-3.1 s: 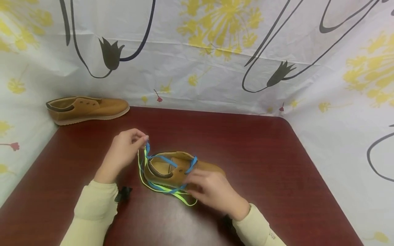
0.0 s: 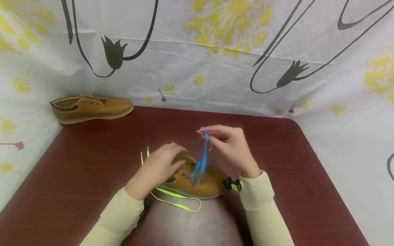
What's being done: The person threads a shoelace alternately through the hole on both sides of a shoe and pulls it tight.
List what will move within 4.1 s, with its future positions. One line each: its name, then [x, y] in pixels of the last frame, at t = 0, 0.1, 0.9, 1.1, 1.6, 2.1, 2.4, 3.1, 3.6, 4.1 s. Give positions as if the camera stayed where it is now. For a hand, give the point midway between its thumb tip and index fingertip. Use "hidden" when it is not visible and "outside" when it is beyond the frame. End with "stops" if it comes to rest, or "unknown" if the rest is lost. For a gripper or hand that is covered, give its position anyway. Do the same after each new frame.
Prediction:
left hand: [189, 157] [191, 158] [194, 159] [193, 159] [193, 159] [193, 159] [193, 158] [190, 158] [193, 167] [194, 165]
right hand: [206, 136] [207, 136] [204, 137] [200, 140] [199, 145] [203, 144] [204, 145] [198, 152] stops

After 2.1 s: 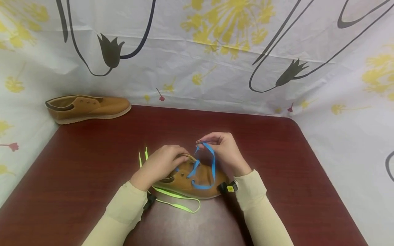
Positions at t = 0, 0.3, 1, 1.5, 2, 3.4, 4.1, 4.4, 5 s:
blue shoelace: [198, 167] [198, 167] [197, 167] [198, 167] [197, 166] [193, 167] [185, 166] stops
left hand: [192, 159] [192, 158] [189, 158] [193, 167] [193, 165] [176, 173] [154, 189] [148, 196] [139, 201]
right hand: [202, 144] [203, 145] [197, 152] [197, 153] [197, 154] [194, 163] [193, 161] stops

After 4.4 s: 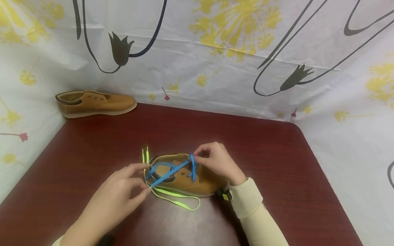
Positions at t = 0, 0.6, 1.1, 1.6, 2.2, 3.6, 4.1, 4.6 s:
blue shoelace: [187, 164] [186, 164] [185, 165] [184, 166] [162, 171] [195, 169] [195, 173] [194, 173]
left hand: [152, 192] [143, 196] [134, 190] [140, 185] [162, 180] [185, 180] [184, 180] [186, 177]
right hand: [196, 159] [195, 158] [197, 157] [191, 154] [171, 173] [190, 163] [191, 171] [190, 174]

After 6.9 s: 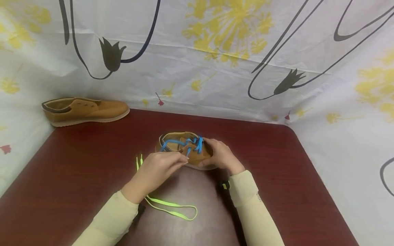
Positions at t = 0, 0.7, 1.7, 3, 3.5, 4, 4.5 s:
left hand: [190, 164] [184, 174] [166, 157] [174, 153] [171, 144] [172, 147] [160, 123]

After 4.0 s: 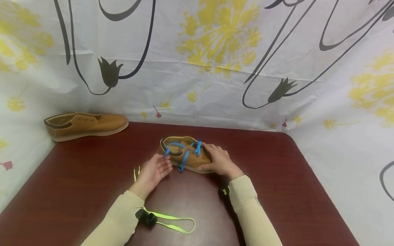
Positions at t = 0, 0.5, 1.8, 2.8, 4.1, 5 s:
blue shoelace: [188, 151] [186, 149] [193, 150] [193, 149] [193, 152] [195, 147]
left hand: [169, 156] [156, 134] [194, 145] [191, 146] [189, 139] [190, 140]
right hand: [204, 155] [203, 155] [196, 137] [196, 138] [193, 140] [210, 128]

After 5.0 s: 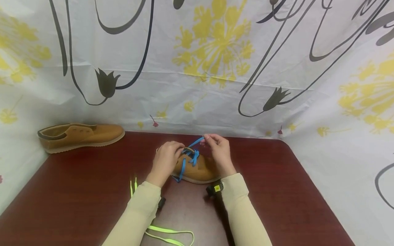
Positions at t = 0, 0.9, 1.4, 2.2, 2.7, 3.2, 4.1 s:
brown leather shoe: [191, 167] [190, 167] [190, 167] [190, 166] [189, 165] [196, 167] [240, 173]
blue shoelace: [193, 155] [193, 154] [193, 154] [193, 156] [192, 156] [199, 158] [245, 167]
left hand: [187, 148] [187, 149] [183, 149] [184, 159] [182, 158] [188, 161] [229, 167]
right hand: [207, 135] [226, 133] [216, 152] [203, 165] [199, 168] [207, 170] [243, 173]

